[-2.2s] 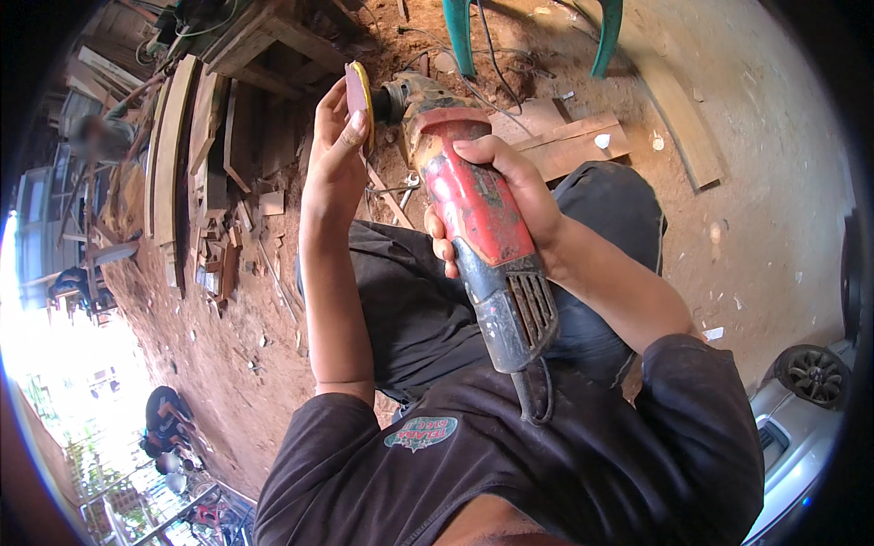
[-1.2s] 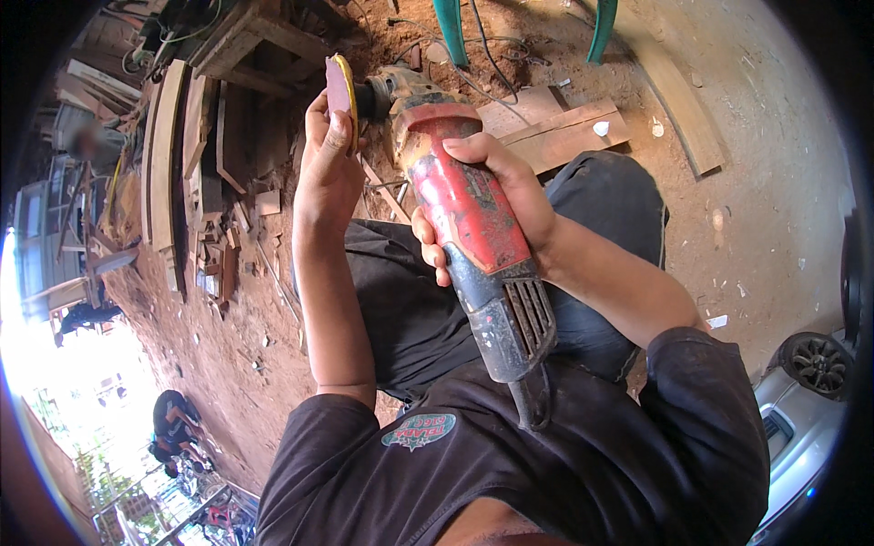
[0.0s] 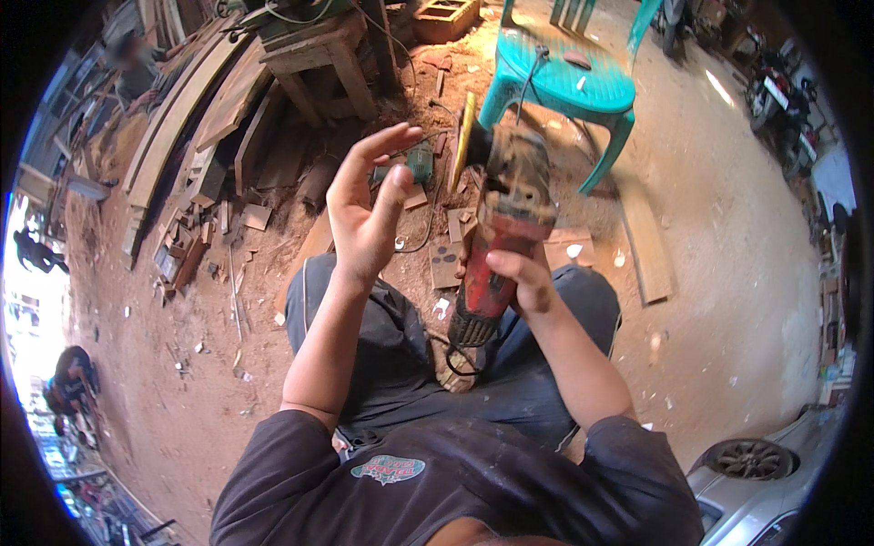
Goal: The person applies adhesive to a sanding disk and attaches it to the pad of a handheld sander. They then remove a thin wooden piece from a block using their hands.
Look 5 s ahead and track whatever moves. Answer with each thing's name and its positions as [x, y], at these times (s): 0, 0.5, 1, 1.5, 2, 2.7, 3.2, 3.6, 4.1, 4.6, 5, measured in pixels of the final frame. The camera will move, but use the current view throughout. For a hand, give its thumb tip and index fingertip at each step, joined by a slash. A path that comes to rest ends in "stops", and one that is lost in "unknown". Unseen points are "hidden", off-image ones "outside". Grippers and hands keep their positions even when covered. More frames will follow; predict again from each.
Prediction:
red angle grinder with sanding disk: [500, 243] [537, 256] [568, 288] [569, 290] [545, 295] [533, 294] [529, 285] [552, 255] [538, 250] [510, 242] [506, 237]
left hand: [410, 167]/[403, 126] [475, 287]/[449, 207] [469, 296]/[459, 250] [472, 320]/[452, 287] [467, 360]/[452, 296] [469, 350]/[437, 294] [460, 348]/[447, 283] [447, 248]/[425, 189] [431, 225]/[425, 202] [434, 208]/[420, 185] [442, 205]/[427, 168]
right hand: [492, 260]/[474, 227] [473, 272]/[473, 252] [487, 265]/[496, 248] [491, 263]/[506, 247] [488, 266]/[510, 254] [491, 276]/[515, 265] [484, 272]/[502, 246] [487, 262]/[492, 233] [465, 275]/[471, 235] [456, 276]/[465, 246] [457, 272]/[461, 244]

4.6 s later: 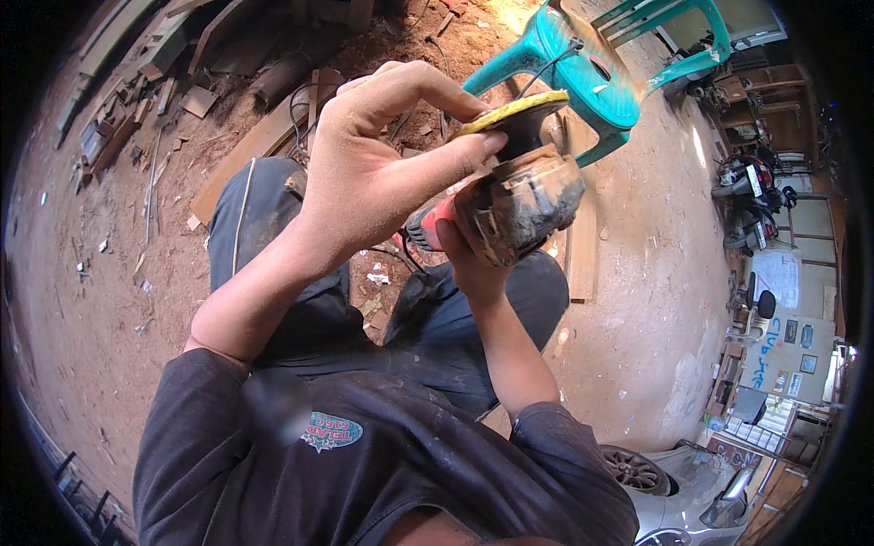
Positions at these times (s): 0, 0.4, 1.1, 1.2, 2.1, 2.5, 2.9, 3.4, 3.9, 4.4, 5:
red angle grinder with sanding disk: [498, 207] [501, 202] [456, 195] [458, 194] [468, 233] [472, 235] [472, 248] [473, 245] [493, 217] [466, 211] [463, 208]
left hand: [475, 149]/[473, 117] [491, 150]/[493, 104] [458, 105]/[454, 84] [459, 104]/[454, 83] [435, 72]/[436, 71] [453, 89]/[450, 76] [472, 149]/[490, 123] [463, 150]/[493, 130] [470, 131]/[445, 127] [445, 107]/[432, 97] [459, 152]/[462, 142]
right hand: [427, 224]/[450, 195] [432, 221]/[450, 193] [432, 209]/[439, 187] [433, 209]/[438, 187] [520, 187]/[458, 180] [529, 185]/[461, 179] [523, 188]/[468, 173] [521, 184]/[473, 175] [545, 173]/[508, 170] [497, 177]/[472, 181] [490, 178]/[460, 180]

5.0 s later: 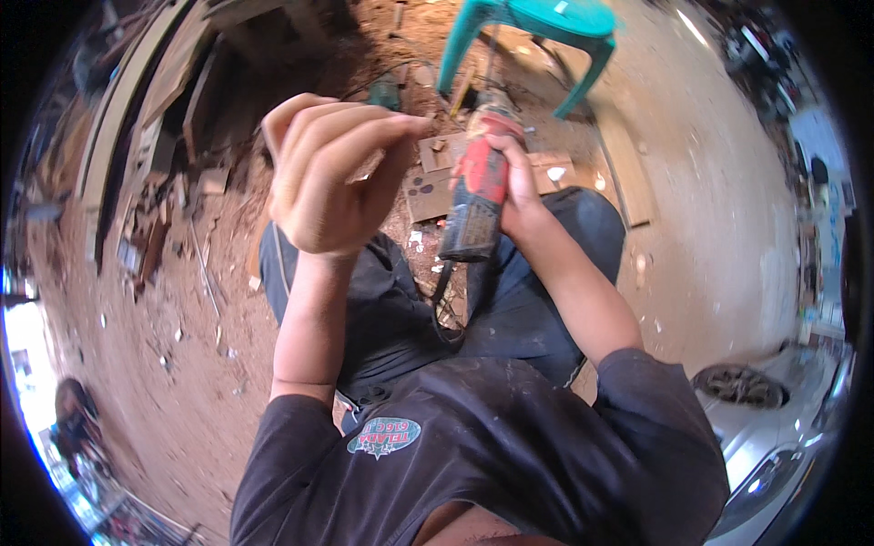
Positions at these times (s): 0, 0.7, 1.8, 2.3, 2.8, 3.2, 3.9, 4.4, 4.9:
red angle grinder with sanding disk: [482, 175] [482, 177] [492, 176] [492, 174] [488, 175] [472, 185] [457, 230] [452, 229] [446, 235]
left hand: [421, 128]/[407, 120] [397, 107]/[386, 112] [471, 151]/[437, 166] [464, 145]/[446, 153] [492, 203]/[454, 180] [414, 91]/[390, 86] [348, 47]/[337, 67] [346, 54]/[347, 56] [357, 45]/[372, 79]
right hand: [493, 136]/[468, 149] [474, 139]/[452, 150] [489, 137]/[467, 148] [493, 137]/[468, 150] [491, 139]/[466, 152] [483, 153]/[471, 166] [468, 190]/[459, 201] [462, 193]/[450, 205] [448, 211]/[445, 218]

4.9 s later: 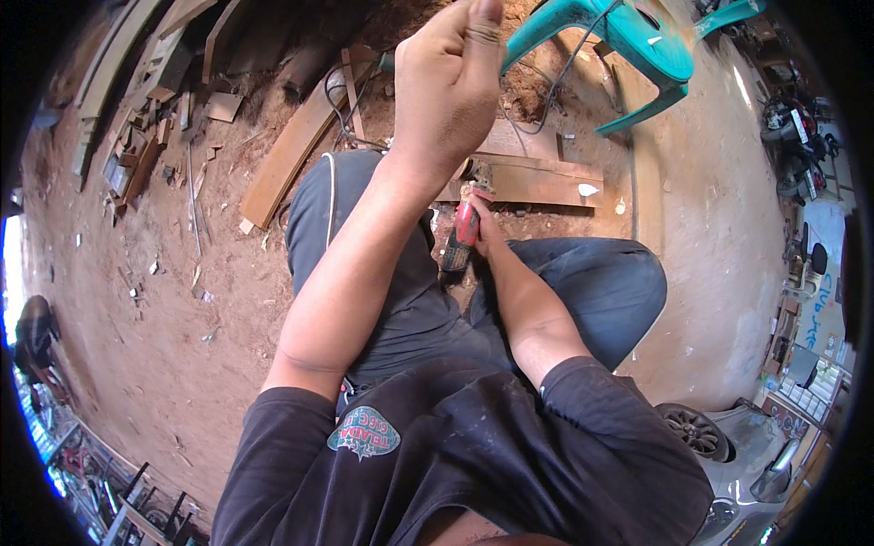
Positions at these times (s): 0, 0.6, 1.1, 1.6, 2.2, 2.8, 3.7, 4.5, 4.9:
left hand: [494, 8]/[494, 54] [533, 39]/[510, 48] [562, 65]/[529, 66] [556, 71]/[535, 74] [565, 149]/[533, 137] [553, 264]/[518, 252] [553, 287]/[549, 247] [530, 280]/[542, 245] [543, 278]/[542, 235]
right hand: [471, 195]/[464, 201] [452, 214]/[473, 209] [447, 211]/[464, 205] [462, 224]/[473, 227] [591, 120]/[570, 123] [583, 261]/[586, 247] [587, 322]/[587, 277] [573, 321]/[583, 285] [572, 310]/[585, 281]

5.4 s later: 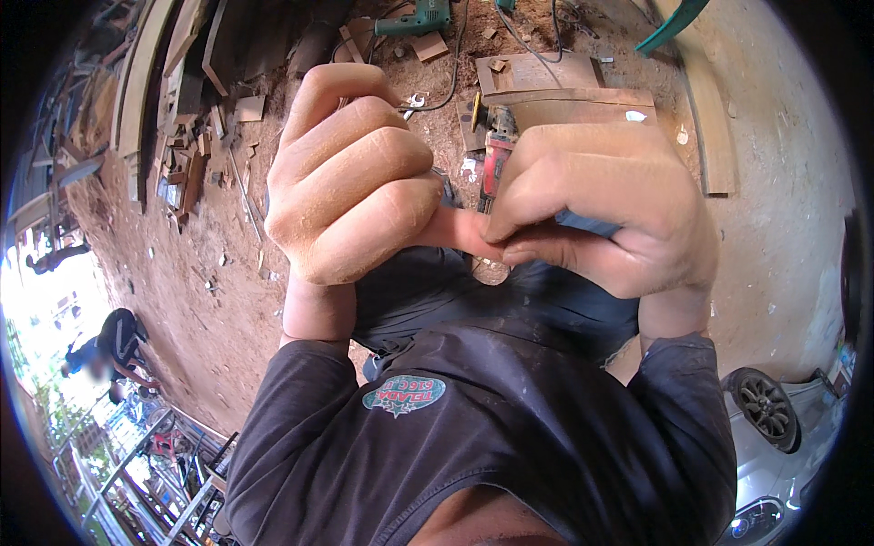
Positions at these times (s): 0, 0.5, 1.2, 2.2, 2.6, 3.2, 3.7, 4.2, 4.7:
left hand: [460, 226]/[441, 169] [485, 223]/[416, 176] [475, 215]/[431, 170] [512, 212]/[449, 166] [516, 214]/[461, 169] [512, 230]/[460, 177] [512, 225]/[466, 176] [505, 203]/[466, 164] [505, 187]/[464, 159]
right hand: [506, 271]/[514, 229] [508, 248]/[520, 224] [512, 254]/[526, 222] [539, 209]/[540, 193] [547, 206]/[542, 195] [542, 216]/[547, 201] [542, 217]/[542, 203] [541, 203]/[545, 193] [533, 193]/[543, 177]

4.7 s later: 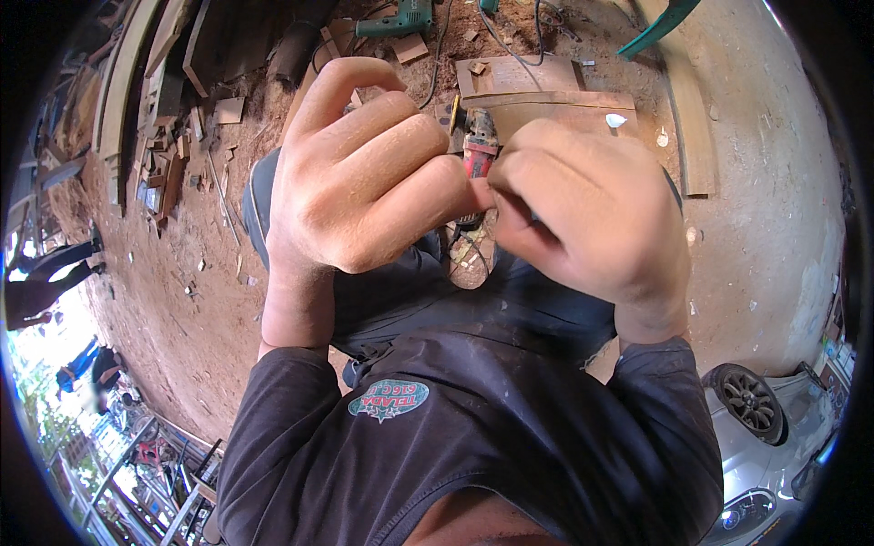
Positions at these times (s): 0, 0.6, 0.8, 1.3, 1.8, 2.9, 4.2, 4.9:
left hand: [482, 195]/[441, 167] [482, 225]/[422, 162] [470, 221]/[416, 158] [476, 233]/[414, 159] [477, 231]/[412, 159] [473, 243]/[407, 151] [446, 106]/[410, 96] [446, 107]/[426, 94]
right hand: [511, 201]/[521, 186] [501, 234]/[494, 197] [492, 238]/[490, 206] [486, 243]/[496, 209] [490, 238]/[500, 211] [479, 240]/[501, 205] [451, 125]/[462, 108] [457, 95]/[471, 161]

